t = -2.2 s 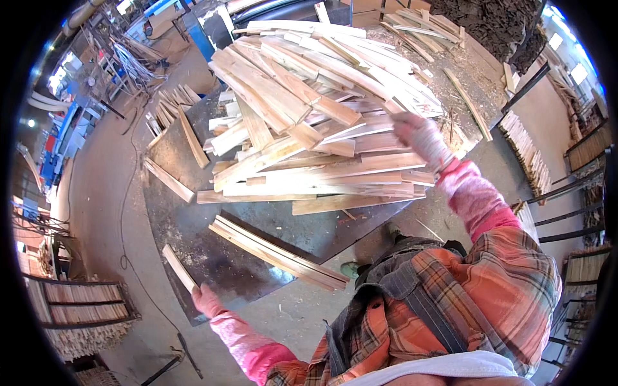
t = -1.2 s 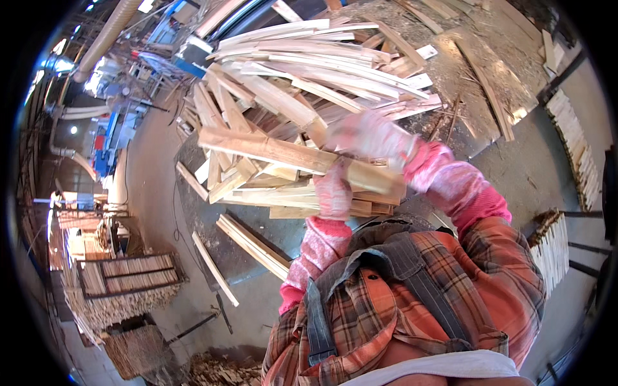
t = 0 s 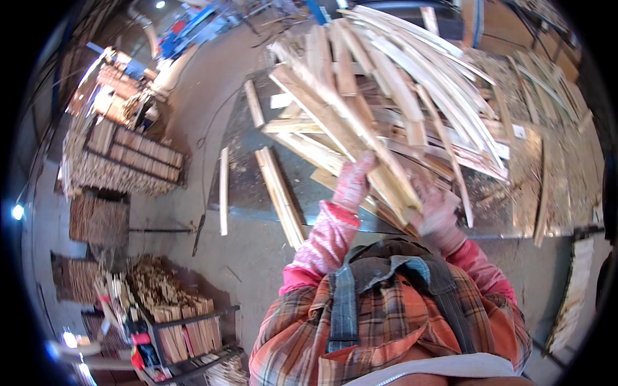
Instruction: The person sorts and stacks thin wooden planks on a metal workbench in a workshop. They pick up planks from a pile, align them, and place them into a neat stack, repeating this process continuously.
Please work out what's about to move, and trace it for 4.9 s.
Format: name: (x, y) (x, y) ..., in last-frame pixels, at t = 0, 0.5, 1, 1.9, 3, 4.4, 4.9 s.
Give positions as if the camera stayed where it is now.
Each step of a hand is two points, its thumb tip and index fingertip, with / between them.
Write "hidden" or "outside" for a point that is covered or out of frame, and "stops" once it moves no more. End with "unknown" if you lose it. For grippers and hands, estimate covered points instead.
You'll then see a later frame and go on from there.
wide tan wooden plank: (333, 130) (277, 164) (243, 200) (260, 203) (255, 191) hidden hidden
rough-edged pale wooden plank: (352, 121) (273, 154) (266, 179) (269, 183) (268, 185) hidden hidden
pinkish wooden plank with small knots: hidden hidden hidden hidden (280, 84) (246, 187) (260, 190)
wooden plank with a large dark knot: hidden hidden hidden hidden hidden (352, 55) (283, 139)
left hand: (365, 153)/(368, 140) (302, 186)/(310, 165) (240, 202)/(257, 202) (273, 222)/(275, 224) (274, 160)/(277, 152) (263, 208)/(262, 206) (279, 223)/(264, 216)
right hand: (408, 213)/(417, 178) (342, 219)/(345, 177) (313, 218)/(318, 198) (311, 222)/(310, 213) (321, 117)/(317, 111) (379, 82)/(370, 72) (315, 172)/(316, 168)

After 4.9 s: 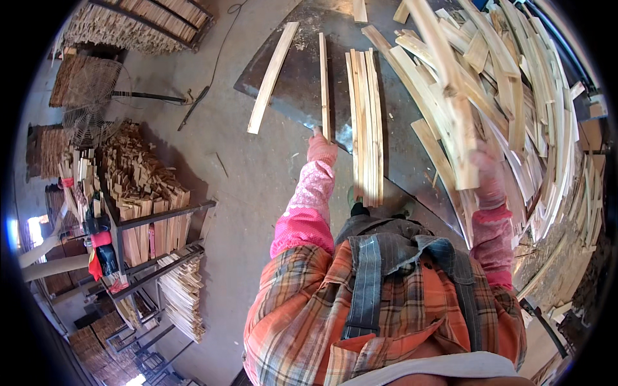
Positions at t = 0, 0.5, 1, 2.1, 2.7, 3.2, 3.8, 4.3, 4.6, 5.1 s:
pinkish wooden plank with small knots: (325, 95) (333, 98) (330, 105) (346, 115) stops
wooden plank with a large dark knot: (450, 82) (417, 116) (408, 122) (403, 124) (360, 103) (364, 106) (358, 120) (344, 153) (356, 130) (401, 112)
left hand: (333, 146)/(315, 127) (348, 150)/(323, 129) (336, 151)/(336, 145) (343, 159)/(334, 149) (385, 143)/(388, 126) (379, 143)/(388, 127) (351, 111)/(377, 112) (328, 160)/(337, 145) (314, 133)/(309, 112) (344, 149)/(340, 138)
right hand: (475, 155)/(464, 142) (441, 181)/(432, 177) (426, 181)/(422, 173) (415, 176)/(414, 166) (395, 192)/(401, 163) (399, 189)/(403, 165) (406, 182)/(407, 160) (426, 167)/(421, 137) (412, 185)/(409, 182) (412, 178)/(411, 176)

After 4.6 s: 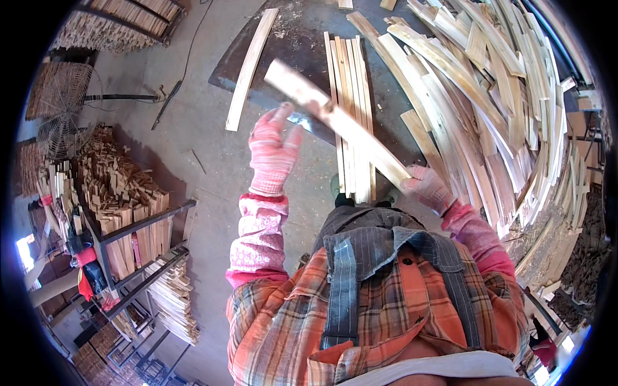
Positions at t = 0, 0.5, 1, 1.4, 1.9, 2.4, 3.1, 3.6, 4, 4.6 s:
wooden plank with a large dark knot: (343, 124) (390, 102) (378, 114) (378, 114) hidden hidden hidden hidden hidden hidden
pale wooden plank with a brown edge: hidden hidden (505, 33) (489, 24) (402, 41) (385, 55) outside outside stops
short tan wooden plank: hidden hidden (524, 101) (524, 101) (524, 101) (524, 101) (524, 101) (506, 75) outside outside
smooth beige wooden plank: hidden hidden hidden hidden hidden hidden (517, 68) (517, 68) (522, 73) (530, 80)
left hand: (299, 131)/(292, 109) (330, 144)/(325, 133) (376, 144)/(374, 118) (377, 141)/(375, 120) (410, 50)/(413, 36) (399, 60)/(402, 50) (336, 90)/(340, 88) (331, 113)/(336, 111) (320, 128)/(325, 123) (358, 110)/(361, 104)
right hand: (406, 181)/(402, 177) (404, 172)/(402, 170) (455, 89)/(464, 69) (502, 63)/(513, 58) (454, 160)/(483, 136) (432, 178)/(442, 152) (412, 41)/(418, 40) (500, 116)/(505, 115) (495, 13)/(496, 18) (536, 114)/(519, 98)

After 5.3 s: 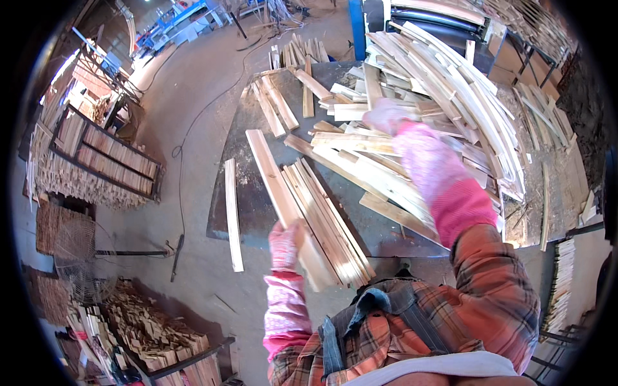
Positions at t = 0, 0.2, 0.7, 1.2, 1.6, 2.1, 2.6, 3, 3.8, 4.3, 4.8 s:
smooth beige wooden plank: (287, 207) (248, 214) (237, 204) (233, 215) (233, 215) (233, 215) (233, 215) (233, 215) (233, 215) (233, 215) hidden
long whitish wooden plank: (375, 92) (394, 114) (405, 133) (334, 179) (337, 215) (336, 216) hidden hidden hidden hidden hidden
wide light wooden plank: hidden hidden hidden hidden hidden (477, 105) (411, 119) (315, 176) (310, 215) hidden hidden
slim light wooden plank: hidden hidden hidden hidden hidden hidden hidden (428, 73) (372, 155) (256, 197) (233, 218)
left hand: (297, 222)/(296, 219) (256, 226)/(255, 230) (242, 226)/(233, 228) (290, 212)/(283, 203) (343, 214)/(335, 199) (347, 220)/(341, 207) (406, 167)/(402, 155) (339, 197)/(336, 195) (317, 196)/(309, 192) (278, 224)/(274, 220) (305, 212)/(298, 207)
right hand: (365, 120)/(376, 111) (424, 128)/(408, 128) (432, 163)/(415, 158) (383, 224)/(374, 207) (360, 252)/(357, 240) (485, 140)/(493, 130) (457, 179)/(452, 181) (447, 113)/(446, 107) (411, 209)/(404, 198) (457, 102)/(467, 86) (443, 101)/(439, 99)

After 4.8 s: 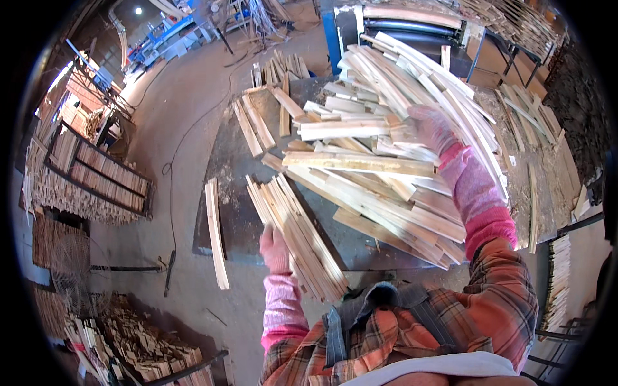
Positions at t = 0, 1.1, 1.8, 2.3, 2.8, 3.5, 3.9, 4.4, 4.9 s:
cream wooden plank with a dark streak: (388, 89) (420, 93) (257, 192) (246, 208) (243, 226) (397, 99) (526, 187) (522, 193) (524, 204)
broad cream wooden plank: hidden hidden hidden hidden hidden hidden hidden (466, 134) (476, 142)
left hand: (278, 231)/(272, 226) (267, 239)/(263, 241) (283, 208)/(280, 188) (266, 217)/(266, 200) (235, 231)/(254, 213) (330, 215)/(323, 194) (389, 209)/(387, 199) (416, 194)/(410, 183) (433, 182)/(427, 170)
right hand: (407, 115)/(404, 113) (443, 125)/(445, 122) (343, 245)/(334, 231) (331, 257)/(324, 239) (321, 261)/(316, 250) (406, 203)/(410, 199) (520, 227)/(520, 230) (513, 204)/(516, 202) (502, 189)/(497, 190)

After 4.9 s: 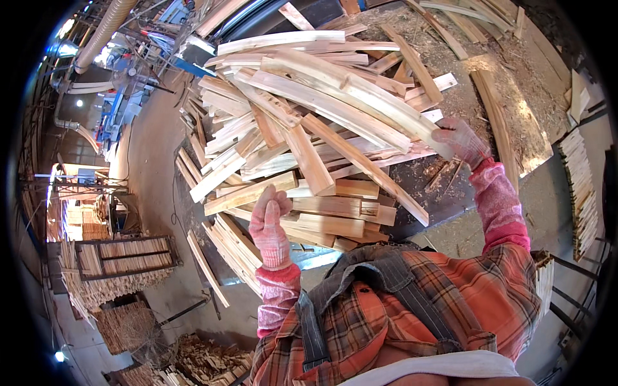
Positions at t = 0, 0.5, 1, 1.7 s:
broad cream wooden plank: (362, 94) (261, 179) (262, 189) (263, 206)
long beige wooden plank: (333, 108) (329, 110) (343, 96) (369, 107)
left hand: (273, 205)/(271, 188) (266, 197)/(276, 179) (267, 202)/(267, 192) (260, 220)/(262, 210)
right hand: (435, 135)/(433, 135) (371, 158)/(376, 149) (403, 128)/(398, 126) (415, 154)/(405, 149)

